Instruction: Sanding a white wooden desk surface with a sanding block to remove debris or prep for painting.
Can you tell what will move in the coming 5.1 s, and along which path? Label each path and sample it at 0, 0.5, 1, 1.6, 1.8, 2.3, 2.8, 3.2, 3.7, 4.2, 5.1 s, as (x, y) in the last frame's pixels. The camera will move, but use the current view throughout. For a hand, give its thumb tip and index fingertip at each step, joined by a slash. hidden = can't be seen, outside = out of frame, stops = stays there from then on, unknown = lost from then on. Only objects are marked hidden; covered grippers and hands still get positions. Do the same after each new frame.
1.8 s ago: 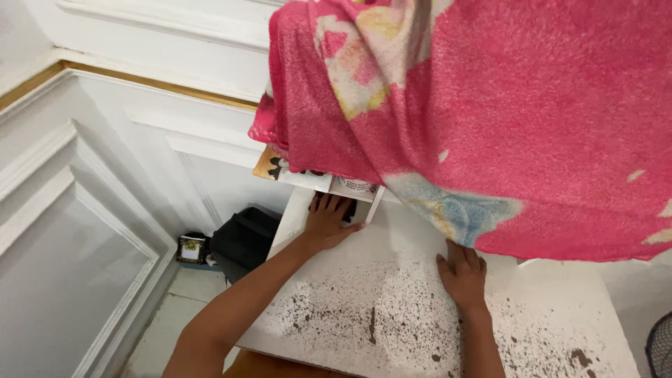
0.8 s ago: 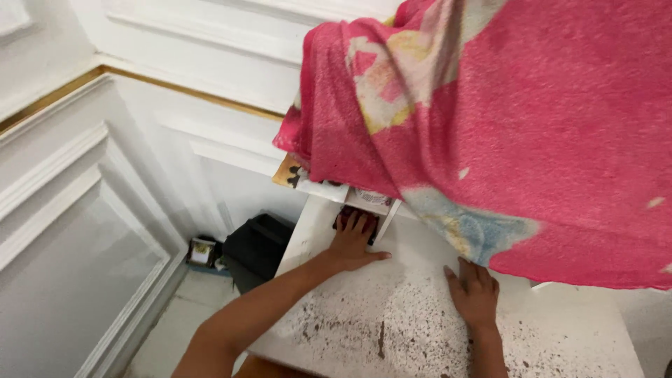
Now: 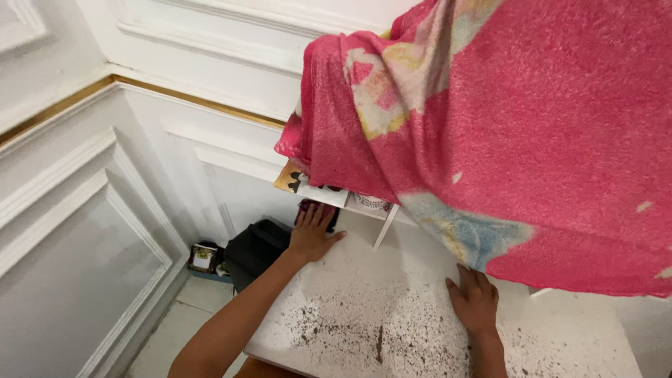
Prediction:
maroon and black sanding pad: (317, 215) (342, 274) (347, 229) (309, 299) (285, 308) (315, 250) (367, 255) (389, 268) (318, 242) (314, 257) (398, 301)
left hand: (346, 236)/(332, 208) (355, 304)/(354, 269) (384, 262)/(363, 225) (339, 353)/(328, 302) (316, 355)/(308, 306) (343, 288)/(330, 249) (408, 304)/(383, 253) (412, 305)/(406, 266) (341, 275)/(332, 241) (344, 295)/(328, 252) (422, 296)/(413, 294)
right hand: (449, 282)/(460, 264) (448, 284)/(459, 267) (449, 286)/(459, 269) (433, 287)/(443, 265) (429, 286)/(440, 265) (429, 288)/(440, 266) stops

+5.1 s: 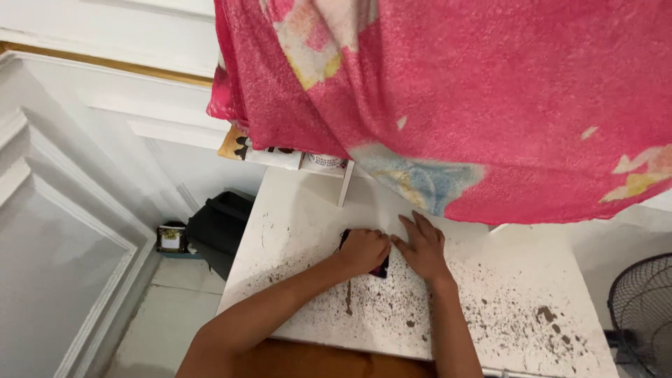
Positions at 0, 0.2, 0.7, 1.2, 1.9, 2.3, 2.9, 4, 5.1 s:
maroon and black sanding pad: (365, 254) (337, 241) (279, 228) (366, 250) (258, 256) (267, 217) (275, 277) (302, 215) (340, 226)
left hand: (388, 246)/(379, 245) (357, 234)/(348, 236) (299, 219)/(293, 218) (386, 246)/(382, 241) (275, 243)/(267, 245) (282, 207)/(272, 211) (293, 261)/(283, 264) (322, 207)/(314, 208) (362, 226)/(354, 224)

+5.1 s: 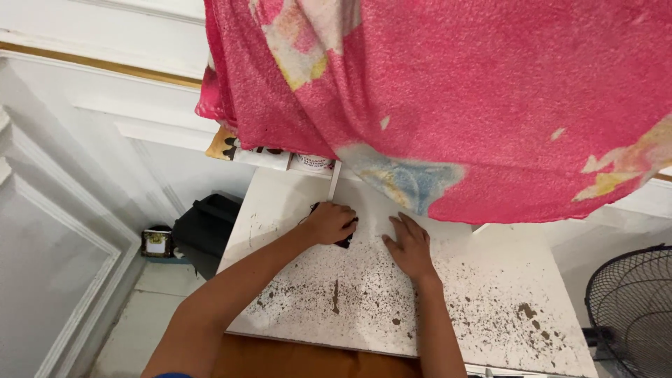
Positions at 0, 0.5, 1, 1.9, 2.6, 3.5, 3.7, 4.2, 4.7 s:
maroon and black sanding pad: (332, 226) (334, 233) (329, 232) (327, 229) (347, 229) (365, 233) (366, 231) (359, 206) (366, 222)
left hand: (354, 226)/(346, 224) (357, 233)/(350, 227) (350, 232)/(345, 226) (346, 227)/(339, 224) (369, 229)/(360, 226) (382, 272)/(380, 235) (383, 267)/(381, 234) (377, 232)/(375, 204) (385, 252)/(383, 225)

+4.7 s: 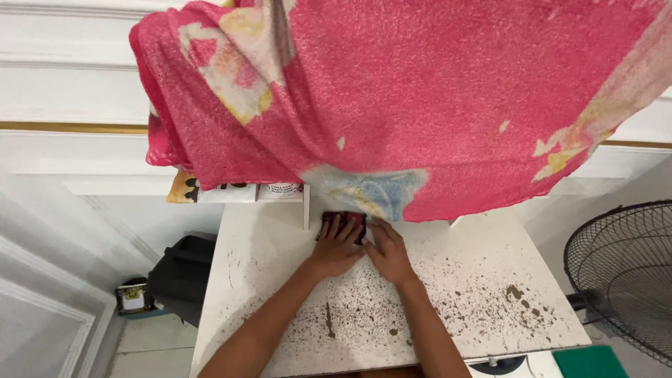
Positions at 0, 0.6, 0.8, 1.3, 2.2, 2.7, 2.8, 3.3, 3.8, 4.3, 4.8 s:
maroon and black sanding pad: (342, 227) (383, 263) (404, 257) (410, 243) (432, 233) (434, 255) (432, 284) (483, 246) (442, 241) (458, 235) (462, 233)
left hand: (366, 253)/(360, 226) (371, 266)/(373, 261) (371, 271)/(373, 267) (373, 274)/(374, 269) (370, 270)/(370, 263) (371, 270)/(371, 262) (371, 271)/(371, 264) (372, 270)/(373, 263) (393, 252)/(391, 248) (401, 265)/(397, 259) (402, 268)/(399, 261)
right hand: (366, 241)/(368, 224) (378, 259)/(377, 250) (389, 258)/(388, 247) (393, 243)/(390, 231) (401, 232)/(420, 216) (401, 258)/(422, 236) (397, 285)/(419, 259) (446, 236)/(471, 223) (404, 236)/(433, 220) (422, 236)/(441, 219) (418, 234)/(437, 214)

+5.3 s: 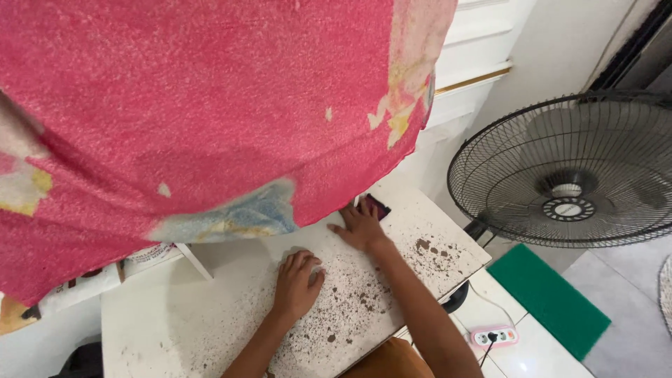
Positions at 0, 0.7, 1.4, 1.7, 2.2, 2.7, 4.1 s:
maroon and black sanding pad: (368, 210) (369, 219) (368, 210) (361, 220) (361, 215) (389, 197) (393, 227)
right hand: (328, 230)/(338, 205) (331, 240)/(334, 215) (351, 221)/(356, 206) (340, 233)/(350, 211) (348, 226)/(349, 211) (366, 208)/(378, 187) (372, 239)/(386, 216)

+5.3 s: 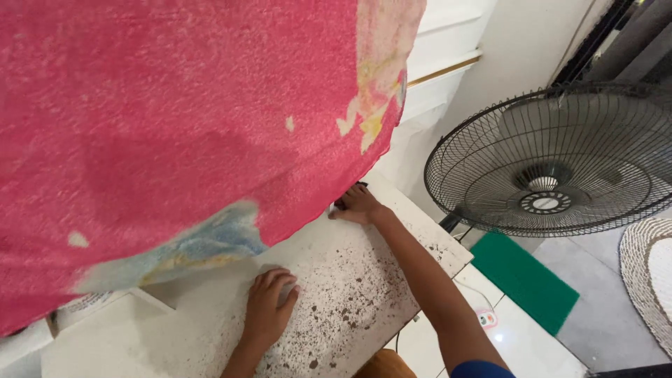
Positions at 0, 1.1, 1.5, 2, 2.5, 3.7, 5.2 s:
maroon and black sanding pad: (351, 195) (402, 277) (402, 214) (356, 223) (391, 231) (423, 286) (449, 262)
right hand: (330, 215)/(338, 198) (376, 295)/(394, 261) (371, 231)/(393, 203) (330, 247)/(347, 214) (362, 245)/(386, 218) (393, 300)/(416, 269) (420, 265)/(444, 243)

